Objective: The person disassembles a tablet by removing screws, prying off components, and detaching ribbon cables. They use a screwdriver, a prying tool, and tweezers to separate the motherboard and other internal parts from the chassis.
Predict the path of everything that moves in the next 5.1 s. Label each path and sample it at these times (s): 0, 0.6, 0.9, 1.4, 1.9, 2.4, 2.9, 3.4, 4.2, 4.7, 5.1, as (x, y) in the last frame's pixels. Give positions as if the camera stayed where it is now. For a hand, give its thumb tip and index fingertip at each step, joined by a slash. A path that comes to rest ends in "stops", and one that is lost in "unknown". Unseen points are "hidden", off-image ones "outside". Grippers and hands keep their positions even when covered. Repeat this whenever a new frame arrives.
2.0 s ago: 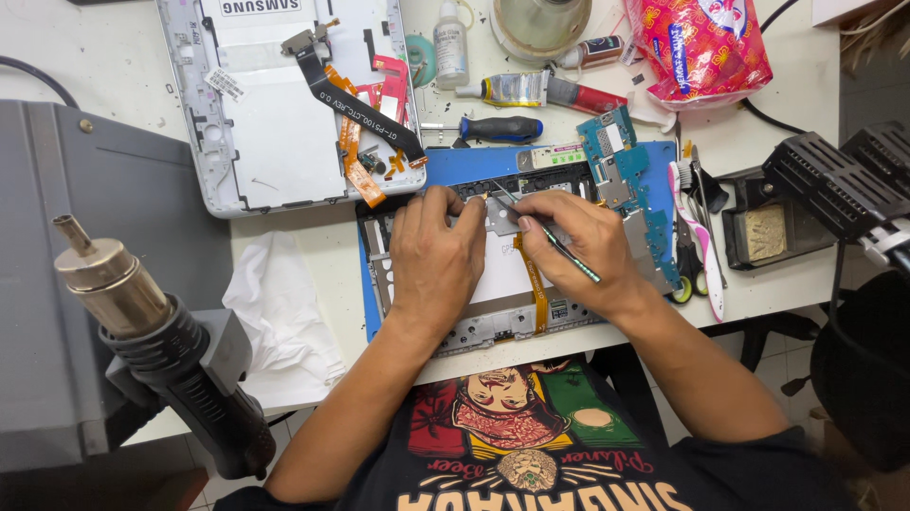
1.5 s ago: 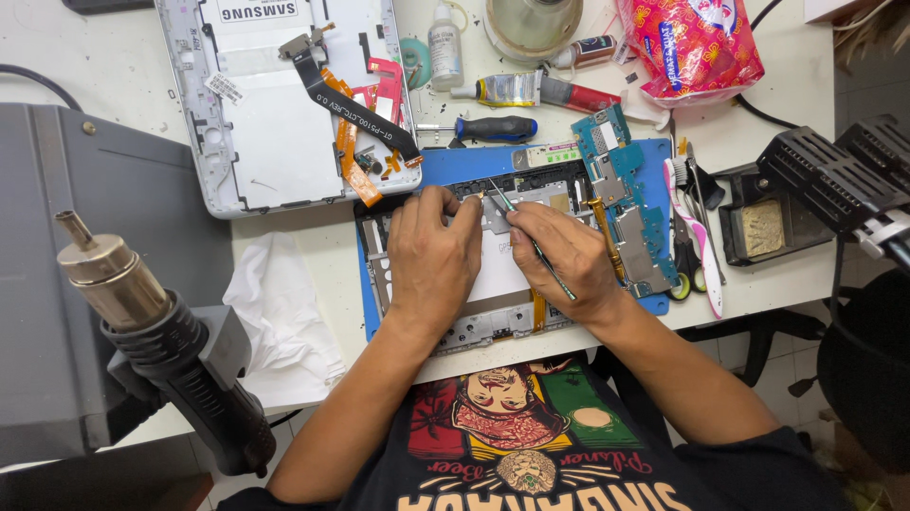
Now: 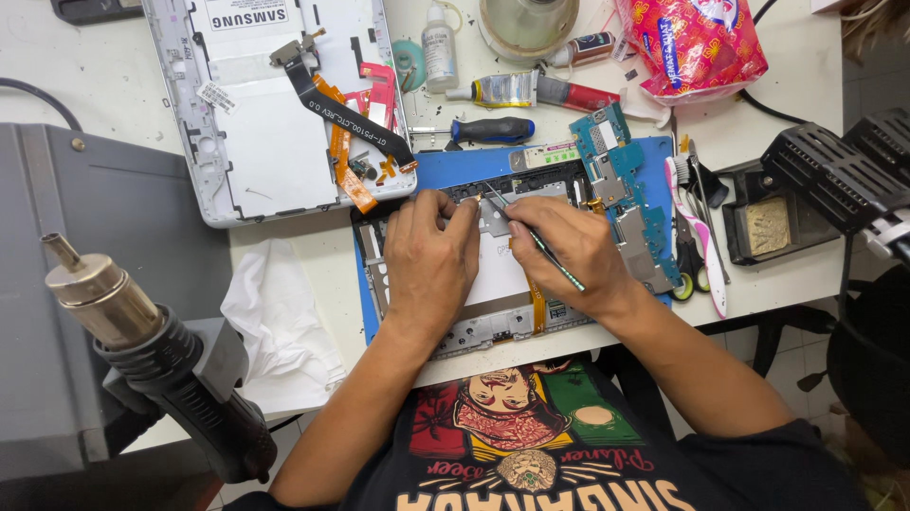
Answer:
green metal tweezers: (537, 241) (522, 249) (519, 239) (549, 225) (547, 220) (511, 220) (471, 246) (467, 221) (434, 233) (424, 235) (421, 234)
left hand: (468, 211)/(470, 209) (469, 212)/(472, 209) (470, 211)/(473, 208) (470, 210)/(472, 209) (469, 213)/(473, 210) (459, 208)/(465, 190) (512, 249)/(482, 221) (467, 239)/(468, 220) (429, 245)/(438, 220) (422, 243)/(430, 223) (420, 240)/(425, 225)
right hand: (511, 221)/(504, 218) (503, 236)/(497, 224) (509, 231)/(503, 220) (522, 215)/(525, 204) (515, 205)/(517, 204) (487, 199)/(484, 195) (468, 221)/(479, 176) (497, 202)/(497, 165) (489, 196)/(486, 184) stops

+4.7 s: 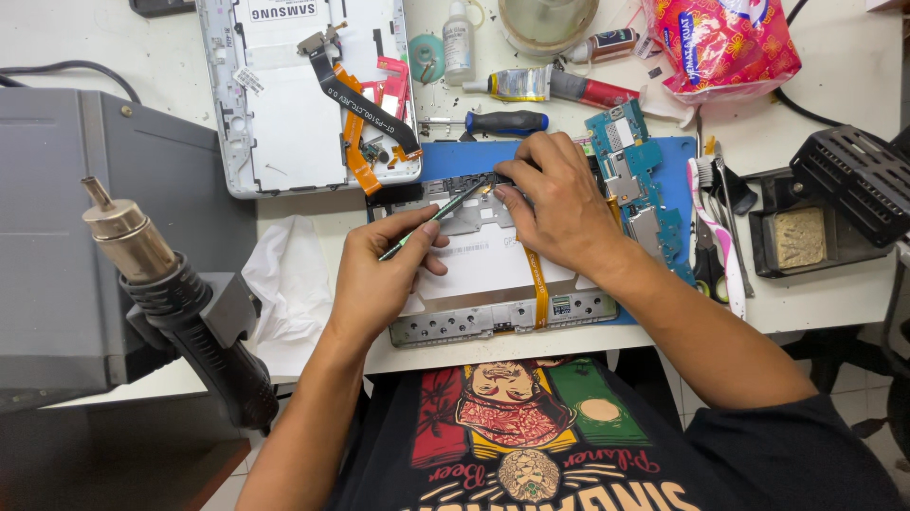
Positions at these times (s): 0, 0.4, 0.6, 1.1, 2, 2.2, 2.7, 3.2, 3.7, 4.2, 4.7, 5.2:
green metal tweezers: (431, 220) (429, 219) (428, 220) (433, 223) (433, 219) (434, 221) (441, 223) (446, 219) (456, 214) (436, 220) stops
left hand: (427, 227)/(438, 210) (426, 225)/(435, 211) (423, 222)/(435, 211) (426, 223)/(439, 212) (425, 225)/(434, 207) (422, 227)/(433, 206) (425, 227)/(438, 212) (430, 222)/(444, 212) (444, 213)/(450, 204) (427, 226)/(439, 213) stops

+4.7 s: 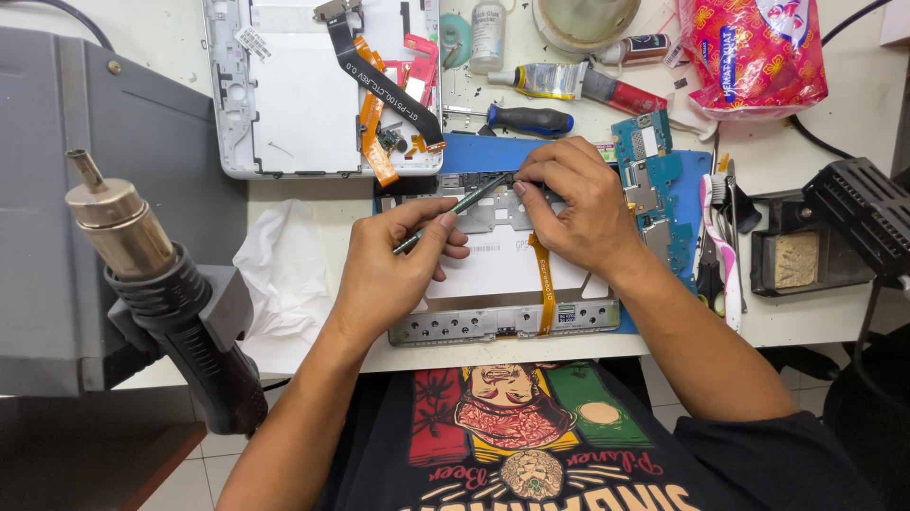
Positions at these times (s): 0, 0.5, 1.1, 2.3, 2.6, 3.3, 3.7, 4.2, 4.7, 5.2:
green metal tweezers: (449, 214) (445, 216) (445, 213) (498, 238) (495, 243) stops
small tablet component with flex connector: (512, 179) (511, 178) (514, 179) (551, 168) (546, 167) (513, 201) (478, 191) (402, 137) (388, 134) hidden
left hand: (448, 220)/(459, 209) (445, 222)/(457, 206) (446, 219)/(456, 202) (484, 272)/(490, 237) (489, 279)/(491, 239) (493, 202)/(507, 215) (455, 207)/(476, 217) (437, 258)/(450, 255) (422, 260)/(438, 257) (390, 259)/(398, 243)
right hand: (520, 178)/(517, 183) (518, 174)/(516, 180) (521, 173)/(518, 180) (562, 162)/(553, 166) (558, 166)/(549, 172) (530, 195)/(520, 198) (493, 182)/(489, 183) (413, 132)/(408, 133) (408, 130)/(399, 133) (503, 164)/(486, 152)

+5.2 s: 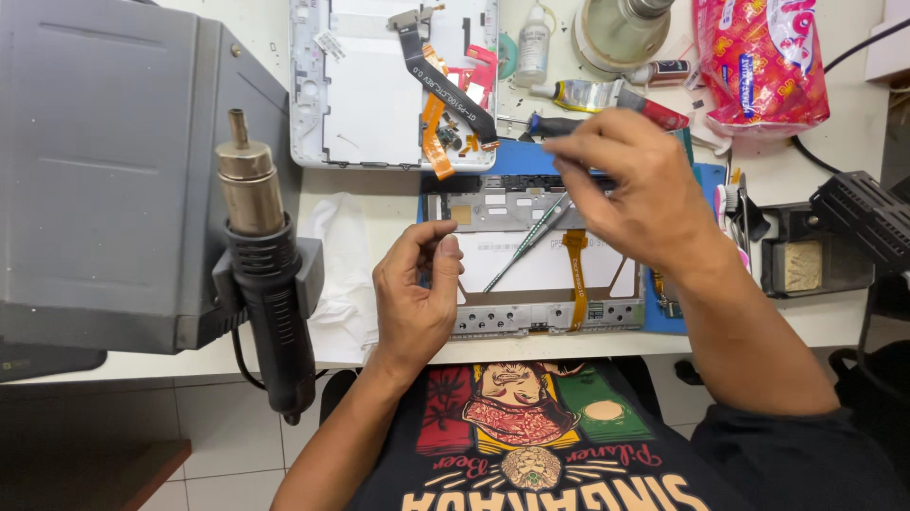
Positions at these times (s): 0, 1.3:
green metal tweezers: (529, 243) (554, 269)
left hand: (450, 242)/(454, 229) (474, 231)/(477, 214)
right hand: (559, 158)/(545, 146) (561, 286)/(558, 241)

